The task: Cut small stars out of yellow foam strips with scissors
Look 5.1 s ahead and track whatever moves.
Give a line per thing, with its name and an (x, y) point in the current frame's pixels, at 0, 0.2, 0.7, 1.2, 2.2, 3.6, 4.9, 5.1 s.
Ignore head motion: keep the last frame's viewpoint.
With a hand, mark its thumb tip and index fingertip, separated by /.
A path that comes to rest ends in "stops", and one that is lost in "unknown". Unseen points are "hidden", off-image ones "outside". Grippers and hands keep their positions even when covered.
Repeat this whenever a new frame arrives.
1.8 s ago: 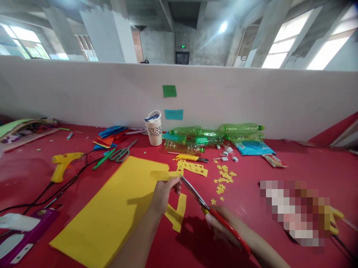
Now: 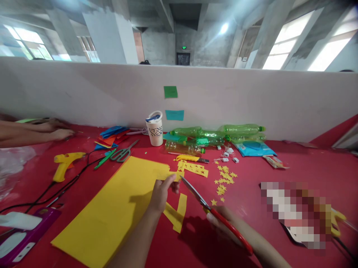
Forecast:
yellow foam strip: (168, 176) (167, 180) (172, 188) (174, 189) (172, 188) (173, 167) stops
left hand: (175, 176)/(179, 185) (177, 177)/(182, 183) (183, 179)/(186, 189) (184, 182)/(188, 191) (181, 182)/(187, 192) (178, 174)/(179, 182) stops
right hand: (208, 217)/(215, 228) (208, 215)/(214, 226) (203, 215)/(208, 229) (202, 214)/(206, 230) (201, 211)/(206, 227) (204, 215)/(213, 225) (207, 219)/(217, 227) (206, 219)/(218, 226)

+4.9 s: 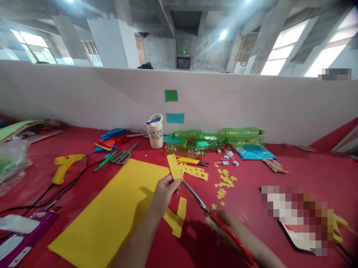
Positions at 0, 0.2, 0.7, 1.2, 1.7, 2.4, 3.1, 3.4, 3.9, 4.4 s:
yellow foam strip: (175, 168) (174, 168) (174, 168) (175, 168) (176, 169) (176, 169) (171, 175) stops
left hand: (180, 180)/(181, 185) (179, 180)/(181, 185) (178, 179)/(180, 185) (178, 180)/(180, 186) (178, 180)/(179, 187) (178, 180)/(179, 188) (179, 180)/(181, 189) (180, 181)/(182, 192) stops
right hand: (207, 223)/(217, 232) (207, 224)/(218, 231) (207, 220)/(218, 229) (207, 221)/(218, 233) (207, 221)/(217, 233) (207, 224)/(218, 233) (207, 218)/(212, 232) (205, 219)/(209, 232) (203, 216)/(209, 234) (203, 218)/(212, 232)

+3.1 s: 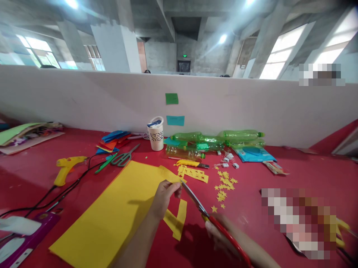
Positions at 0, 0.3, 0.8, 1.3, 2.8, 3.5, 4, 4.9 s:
yellow foam strip: (171, 177) (170, 178) (170, 178) (170, 177) (180, 171) (188, 173) (189, 174) (190, 176)
left hand: (179, 182)/(181, 191) (180, 183)/(182, 194) (181, 184)/(183, 194) (181, 184)/(183, 194) (176, 181)/(174, 188) (177, 180)/(177, 187) stops

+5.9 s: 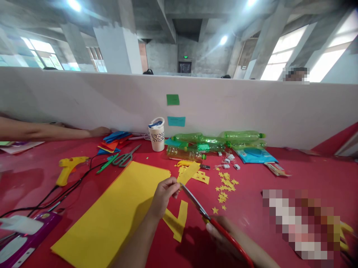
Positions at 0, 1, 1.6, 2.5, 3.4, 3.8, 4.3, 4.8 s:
yellow foam strip: (189, 173) (185, 172) (184, 172) (191, 180) (195, 187) (192, 194) (191, 196) (190, 196)

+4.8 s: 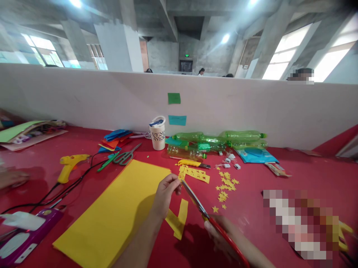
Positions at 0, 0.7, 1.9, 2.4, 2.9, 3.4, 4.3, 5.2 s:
red-handled scissors: (206, 214) (206, 214) (205, 214) (205, 215) (223, 197) (235, 191) (247, 189) (229, 194)
yellow foam strip: (191, 194) (192, 196) (198, 180) (198, 180) (198, 199) (214, 198) (225, 194) (210, 212)
small yellow foam star: hidden hidden hidden hidden (188, 188) (198, 182) hidden hidden
left hand: (179, 181)/(180, 186) (178, 180)/(180, 186) (182, 182)/(182, 190) (182, 182)/(182, 190) (186, 188)/(185, 194) (199, 184)/(198, 190) (219, 203)/(213, 188) (210, 208)/(205, 211)
right hand: (205, 220)/(212, 236) (205, 220)/(215, 235) (206, 219)/(211, 236) (201, 221)/(211, 236) (212, 204)/(220, 215) (221, 199)/(226, 202) (231, 192)/(234, 195) (213, 202)/(218, 206)

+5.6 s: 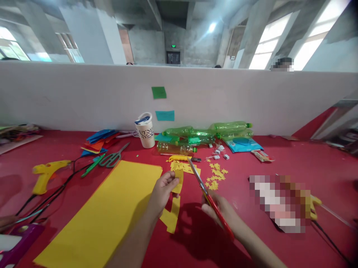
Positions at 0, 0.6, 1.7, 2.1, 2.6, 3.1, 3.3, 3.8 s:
red-handled scissors: (206, 194) (200, 204) (197, 205) stops
left hand: (179, 178)/(178, 177) (174, 177)/(176, 181) (176, 179)/(177, 183) (175, 179)/(177, 183) (175, 179)/(177, 183) (175, 179)/(177, 184) (173, 178)/(170, 188) (175, 180)/(174, 191)
right hand: (201, 207)/(208, 208) (199, 217)/(207, 222) (196, 211)/(202, 224) (196, 212)/(201, 224) (196, 211)/(203, 224) (196, 211)/(205, 222) (195, 215)/(206, 224) (196, 214)/(203, 230)

